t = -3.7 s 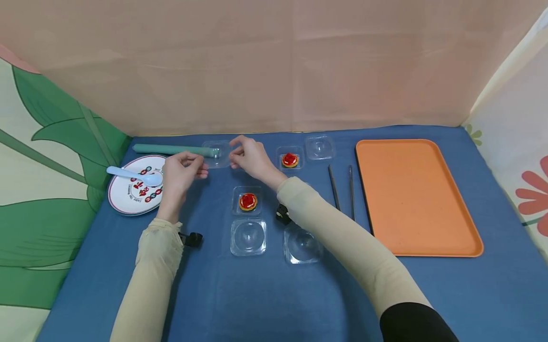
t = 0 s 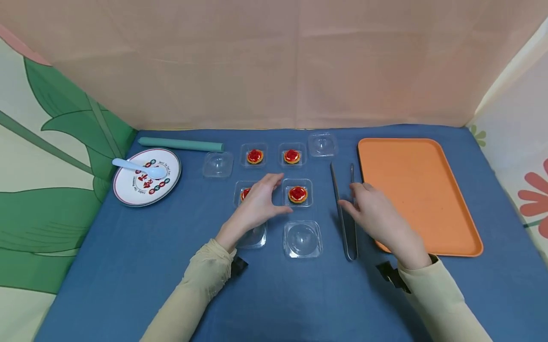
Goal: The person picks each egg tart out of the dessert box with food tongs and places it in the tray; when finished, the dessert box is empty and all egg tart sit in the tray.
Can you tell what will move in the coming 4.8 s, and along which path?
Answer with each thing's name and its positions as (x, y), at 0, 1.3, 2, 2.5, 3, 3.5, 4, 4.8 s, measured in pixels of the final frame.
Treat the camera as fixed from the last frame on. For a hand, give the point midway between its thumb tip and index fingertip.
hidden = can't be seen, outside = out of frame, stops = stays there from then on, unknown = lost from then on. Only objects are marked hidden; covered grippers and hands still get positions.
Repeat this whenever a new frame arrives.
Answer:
metal food tongs: (346, 211) (342, 208) (352, 200) (347, 203) (338, 215) (336, 212) (336, 210) (330, 206)
right hand: (341, 196) (346, 217) (354, 205) (352, 212) (343, 225) (337, 222) (336, 216) (329, 211)

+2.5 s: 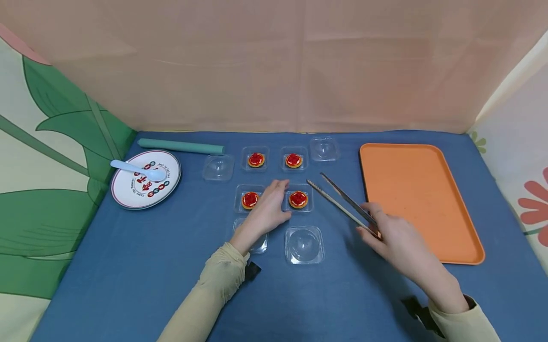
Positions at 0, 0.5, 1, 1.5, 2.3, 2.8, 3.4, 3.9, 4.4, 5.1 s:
metal food tongs: (350, 209) (341, 222) (339, 219) (339, 217) (333, 213) (334, 212) (335, 210) (341, 211) (346, 211) (360, 213)
red-topped egg tart: (298, 199) (298, 199) (298, 199) (300, 199) (297, 200) (296, 199) (297, 198) (302, 196) (306, 194) (318, 192)
right hand: (355, 219) (346, 232) (340, 228) (339, 223) (332, 218) (334, 217) (336, 217) (341, 217) (348, 217) (361, 219)

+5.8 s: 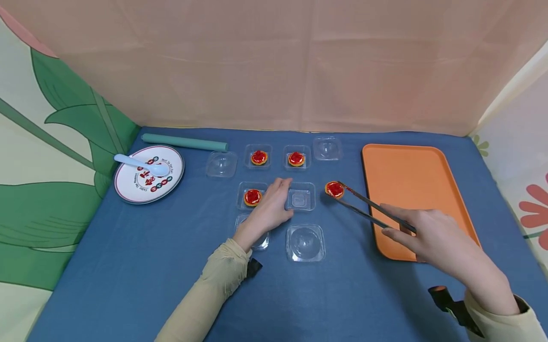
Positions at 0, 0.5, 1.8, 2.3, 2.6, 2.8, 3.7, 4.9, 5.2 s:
metal food tongs: (377, 214) (395, 214) (426, 220) (429, 221) (431, 221) (431, 221) (408, 217) (330, 212) (325, 213)
red-topped egg tart: (335, 190) (352, 188) (389, 193) stops
left hand: (288, 195) (288, 195) (288, 195) (288, 195) (288, 195) (288, 195) (245, 176) (237, 194) (238, 196)
right hand: (376, 220) (391, 221) (428, 229) (432, 230) (435, 229) (436, 230) (408, 226) (333, 219) (327, 220)

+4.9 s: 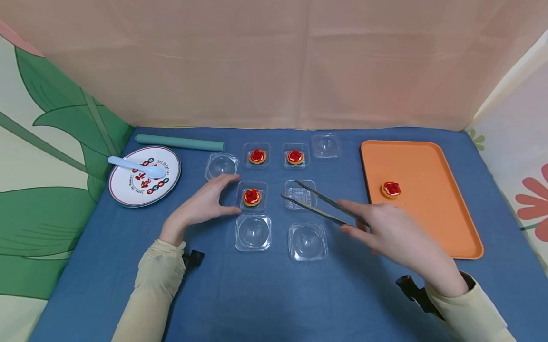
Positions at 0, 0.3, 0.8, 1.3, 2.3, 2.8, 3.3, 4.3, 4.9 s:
metal food tongs: (332, 211) (326, 211) (313, 214) (300, 212) (290, 209) stops
right hand: (335, 218) (329, 218) (316, 220) (301, 219) (291, 217) (291, 216) (287, 212) stops

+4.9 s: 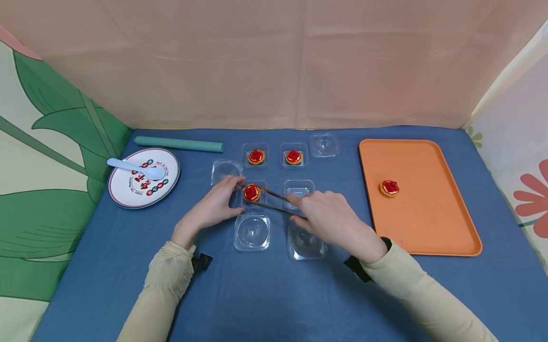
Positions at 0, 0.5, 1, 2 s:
metal food tongs: (287, 206) (288, 206) (296, 206) (315, 203)
red-topped egg tart: (252, 193) (252, 192) (257, 190) (275, 182)
right hand: (286, 212) (288, 213) (295, 211) (314, 208)

